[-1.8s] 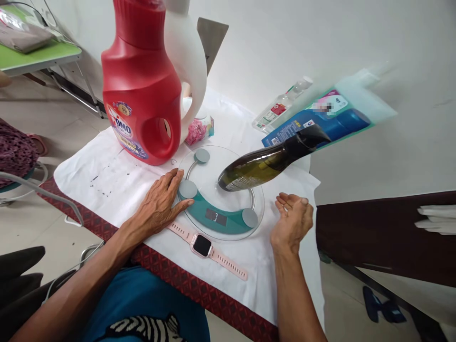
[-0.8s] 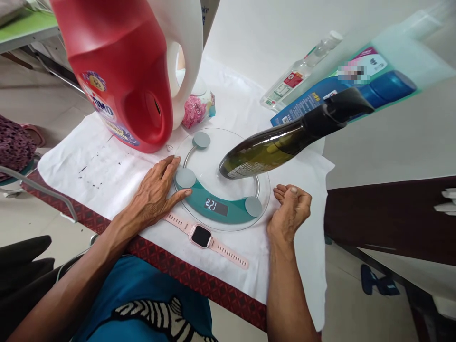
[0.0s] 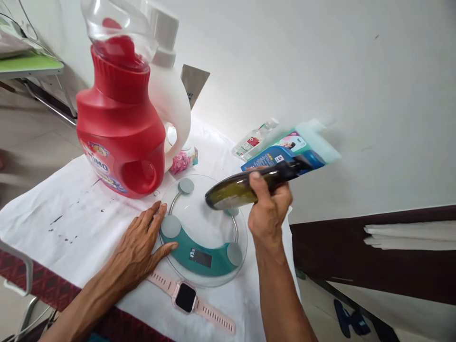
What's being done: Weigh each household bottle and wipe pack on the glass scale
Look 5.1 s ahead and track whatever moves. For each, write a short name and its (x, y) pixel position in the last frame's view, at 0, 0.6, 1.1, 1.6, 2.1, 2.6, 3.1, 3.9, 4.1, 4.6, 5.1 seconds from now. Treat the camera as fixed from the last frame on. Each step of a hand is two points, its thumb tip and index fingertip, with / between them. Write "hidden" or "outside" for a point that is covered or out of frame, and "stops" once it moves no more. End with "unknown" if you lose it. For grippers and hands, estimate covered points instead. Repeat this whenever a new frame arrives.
dark green pump bottle: (249, 185) (250, 142) stops
beige Rejoice tube: (192, 84) (192, 84) (192, 84) (202, 82) (266, 124) (261, 184) (265, 182) stops
right hand: (253, 171)/(258, 166) (252, 129)/(263, 132) (236, 109)/(270, 93) (176, 84)/(183, 93) (246, 120)/(260, 121) (241, 192)/(244, 193) (284, 236)/(266, 230) (265, 233)/(249, 227) stops

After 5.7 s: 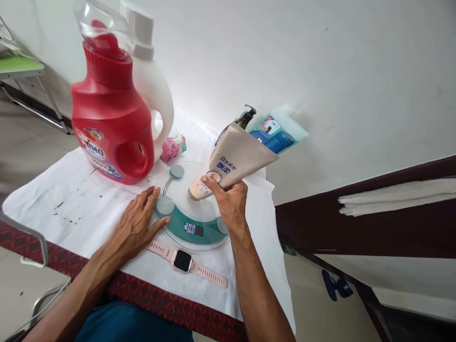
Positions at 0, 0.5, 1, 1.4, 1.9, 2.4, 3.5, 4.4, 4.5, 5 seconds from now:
beige Rejoice tube: (232, 161) (257, 137) (249, 137) stops
pink wipe pack: (172, 147) (172, 147) (172, 147) (172, 147) (181, 142) (187, 137) (210, 195) stops
left hand: (168, 216)/(162, 188) (168, 217)/(160, 190) (169, 217)/(160, 189) (168, 217)/(160, 188) (170, 218)/(161, 188) (169, 218)/(161, 191) (169, 217)/(161, 191) (175, 244)/(164, 188) stops
right hand: (202, 176)/(209, 177) (240, 141)/(249, 142) (237, 142)/(246, 144) (187, 144)/(204, 122) unknown

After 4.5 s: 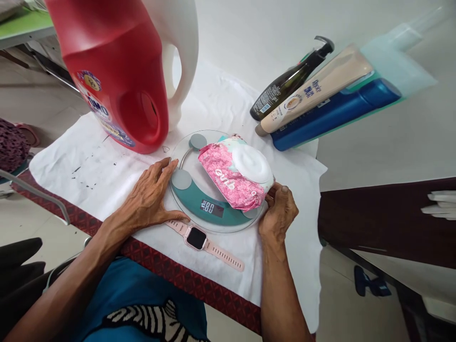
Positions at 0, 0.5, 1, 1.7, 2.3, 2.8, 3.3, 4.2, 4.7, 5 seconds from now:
pink wipe pack: (236, 172) (236, 172) (236, 172) (233, 169) (309, 170) (305, 178) stops
white detergent bottle with green label: (178, 44) (178, 44) (178, 44) (178, 44) (178, 44) (178, 44) (178, 44) outside (315, 127) (319, 131)
left hand: (189, 221)/(179, 160) (190, 218)/(177, 158) (189, 218)/(178, 161) (185, 211)/(177, 161) (184, 210)/(176, 161) (186, 215)/(177, 163) (188, 217)/(177, 162) (190, 224)/(174, 159) (189, 220)/(177, 165) (189, 219)/(177, 164)
right hand: (285, 187)/(267, 183) (285, 188)/(265, 184) (278, 187)/(264, 185) (231, 175)/(249, 164) (305, 173)/(321, 180) (308, 175)/(354, 174) (176, 49)/(188, 57) outside/(241, 0) (296, 149)/(317, 180) (347, 157)/(318, 189)

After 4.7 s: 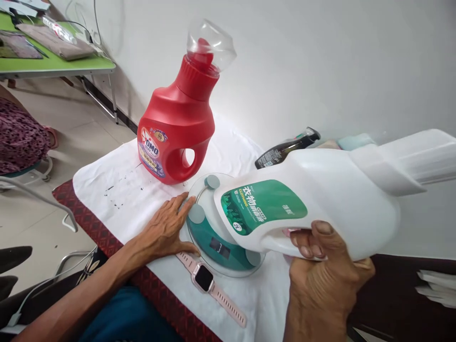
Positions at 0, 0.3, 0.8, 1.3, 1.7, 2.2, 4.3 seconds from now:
white detergent bottle with green label: (317, 199) (320, 203) (316, 198) (316, 198) (316, 198) (311, 198) (390, 271)
right hand: (307, 218)/(322, 245) (344, 235)/(323, 253) (320, 266)/(281, 263) (300, 253)/(275, 263) (303, 253)/(276, 263) (368, 254)/(324, 242) (288, 203)/(298, 196)

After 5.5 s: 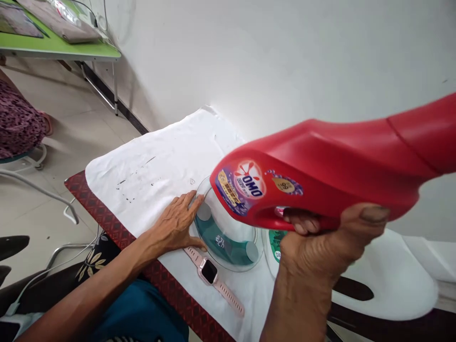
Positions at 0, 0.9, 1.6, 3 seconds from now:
red OMO detergent bottle: (321, 176) (298, 204) (298, 204) (312, 203)
right hand: (368, 193)/(335, 233) (316, 276)/(292, 257) (290, 272)/(273, 251) (332, 263)/(323, 241)

